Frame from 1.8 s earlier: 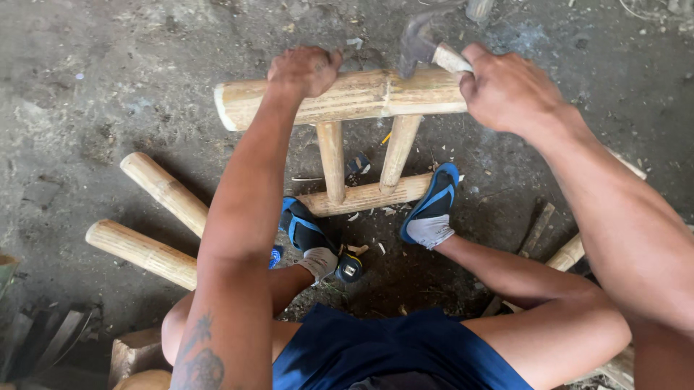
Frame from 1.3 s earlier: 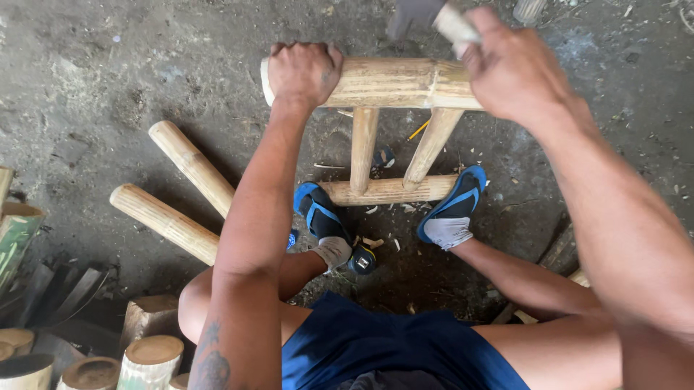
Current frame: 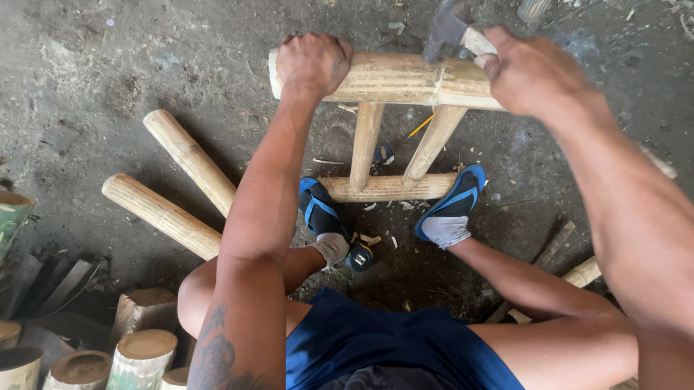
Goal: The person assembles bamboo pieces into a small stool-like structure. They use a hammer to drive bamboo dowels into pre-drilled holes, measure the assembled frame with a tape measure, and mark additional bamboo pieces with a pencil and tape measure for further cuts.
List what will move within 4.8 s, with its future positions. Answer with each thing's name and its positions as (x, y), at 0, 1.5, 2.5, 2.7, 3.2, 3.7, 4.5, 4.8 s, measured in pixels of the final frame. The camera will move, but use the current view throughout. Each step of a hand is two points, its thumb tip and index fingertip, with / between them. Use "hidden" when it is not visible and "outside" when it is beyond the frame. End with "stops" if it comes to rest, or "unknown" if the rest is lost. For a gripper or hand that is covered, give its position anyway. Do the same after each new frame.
claw hammer: (471, 40) (479, 49) (531, 34) (503, 20) (440, 64) (412, 227) (439, 250) (439, 250)
left hand: (343, 36)/(329, 72) (344, 49)/(330, 85) (336, 53)/(322, 85) (336, 52)/(324, 84) (337, 53)/(326, 81) (338, 60)/(334, 67) stops
right hand: (494, 62)/(499, 36) (491, 59)/(491, 13) (527, 66)/(531, 24) (494, 56)/(490, 12) (448, 100)/(451, 66) (412, 223)/(417, 223) (429, 179)/(423, 183) (464, 176)/(464, 182)

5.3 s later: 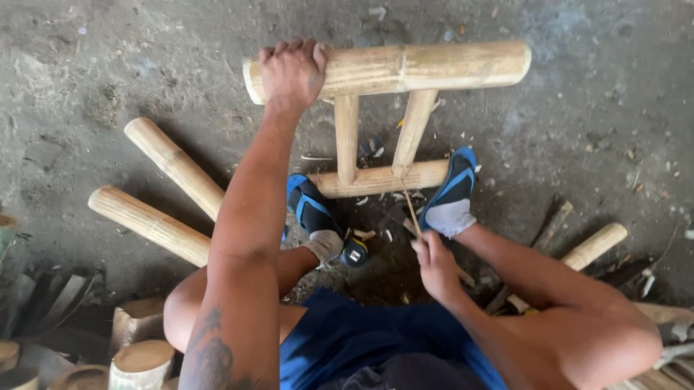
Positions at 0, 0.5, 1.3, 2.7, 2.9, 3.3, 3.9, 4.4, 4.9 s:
yellow and black tape measure: (355, 252) (355, 252) (355, 252) (357, 245) (369, 245) (477, 198) (427, 164) (603, 79) (433, 72)
thin bamboo stick: (413, 214) (418, 208) (496, 109) hidden hidden hidden hidden (520, 132) (520, 132)
left hand: (317, 35)/(309, 43) (318, 42)/(310, 51) (364, 136)/(341, 117) (368, 248)/(374, 237) (382, 247)/(384, 227) (452, 216)/(475, 162) (400, 128)/(400, 111) (179, 45)/(192, 38) (235, 43)/(230, 32)
right hand: (433, 199)/(435, 201) (449, 203)/(448, 202) (498, 124)/(512, 96) (497, 104)/(549, 75) (507, 102)/(558, 72) (555, 106)/(528, 95) (406, 138)/(397, 94) (526, 55)/(537, 58) (383, 45)/(395, 51)

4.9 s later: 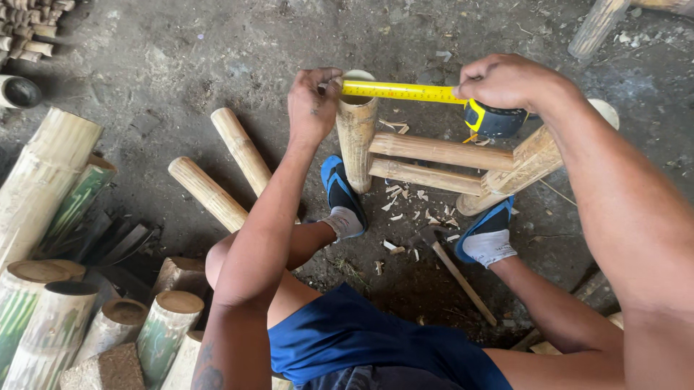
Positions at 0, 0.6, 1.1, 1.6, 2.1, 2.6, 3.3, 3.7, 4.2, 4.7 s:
bamboo frame with two rungs: (436, 158) (436, 158) (436, 158) (421, 168) (430, 106) (434, 173) (423, 170) (432, 166) (424, 156) (423, 157)
yellow and black tape measure: (494, 117) outside (678, 158) (626, 202) (624, 202) outside (677, 189) (683, 179) (589, 263) (425, 271)
left hand: (338, 79)/(335, 71) (463, 111)/(467, 92) (419, 158)/(425, 161) (421, 197)/(438, 177) (437, 139)/(450, 118) (440, 187)/(459, 161) (441, 188)/(454, 156) (442, 183)/(456, 151) (430, 163)/(445, 135) (407, 163)/(419, 129)
right hand: (455, 96)/(464, 102) (627, 128)/(633, 120) (614, 128)/(618, 125) (599, 177)/(592, 180) (610, 178)/(603, 183) (659, 202)/(653, 207) (622, 164)/(624, 154) (612, 153)/(616, 143) (553, 214)/(534, 219) (422, 248)/(434, 245)

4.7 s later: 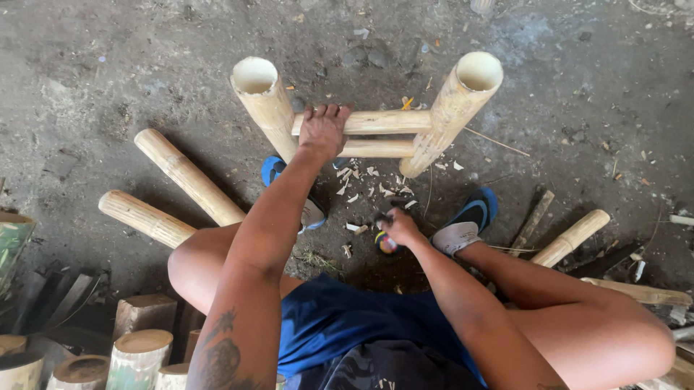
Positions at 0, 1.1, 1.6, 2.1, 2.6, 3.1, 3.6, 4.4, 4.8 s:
bamboo frame with two rungs: (360, 129) (356, 111) (369, 123) (354, 130) (313, 99) (252, 125) (50, 241) outside outside
left hand: (346, 136)/(349, 101) (283, 53)/(278, 39) (315, 99)/(322, 82) (380, 122)/(371, 127) (336, 94)/(330, 101) (280, 107)/(281, 115) (78, 214)/(83, 204) outside (64, 206)/(59, 203)
right hand: (380, 218)/(391, 213) (448, 66)/(460, 51) (451, 75)/(464, 55) (455, 93)/(466, 80) (422, 98)/(433, 85) (375, 100)/(373, 87) (267, 175)/(269, 155) (158, 339)/(153, 325) (219, 250)/(228, 217)

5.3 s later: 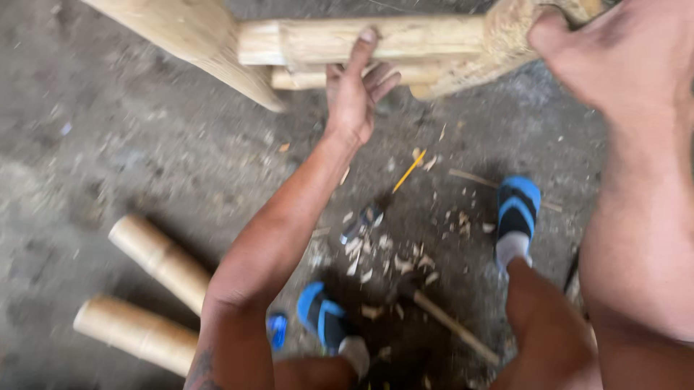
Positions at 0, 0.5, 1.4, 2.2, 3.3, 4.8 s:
bamboo frame with two rungs: (358, 48) outside outside hidden hidden hidden
short bamboo tube: (139, 334) (139, 334) (139, 334) (139, 334) (147, 303) (240, 180)
short bamboo tube: (165, 264) (165, 264) (165, 264) (165, 264) (165, 264) (187, 239)
left hand: (363, 38)/(348, 43) outside (406, 20)/outside (277, 200)/(273, 191) (170, 297)/(185, 281) (265, 261)/(222, 273)

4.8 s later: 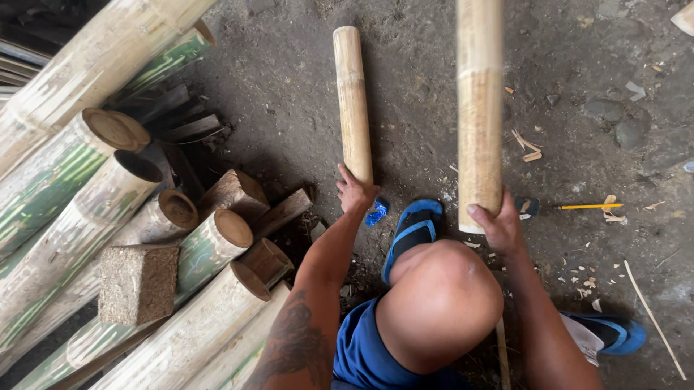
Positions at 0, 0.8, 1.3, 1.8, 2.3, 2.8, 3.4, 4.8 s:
short bamboo tube: (479, 108) (439, 126) (484, 116) outside (616, 227) (520, 267) (504, 275) (513, 256)
short bamboo tube: (354, 108) (325, 93) (412, 112) stops
yellow pencil: (590, 206) (590, 206) (590, 206) (590, 206) (590, 206) (590, 206) (590, 206) (561, 228)
left hand: (381, 184)/(341, 159) (354, 147)/(326, 137) (469, 123)/(453, 98) (655, 192)/outside (558, 206)/(623, 191) (508, 260)/(537, 256) (488, 269)/(518, 267) (470, 202)/(486, 193)
right hand: (470, 208)/(488, 182) (453, 216)/(466, 187) (493, 234)/(541, 208) (643, 247)/outside (648, 297)/(655, 283) (557, 320)/(549, 318) (538, 309)/(542, 314) (577, 222)/(581, 217)

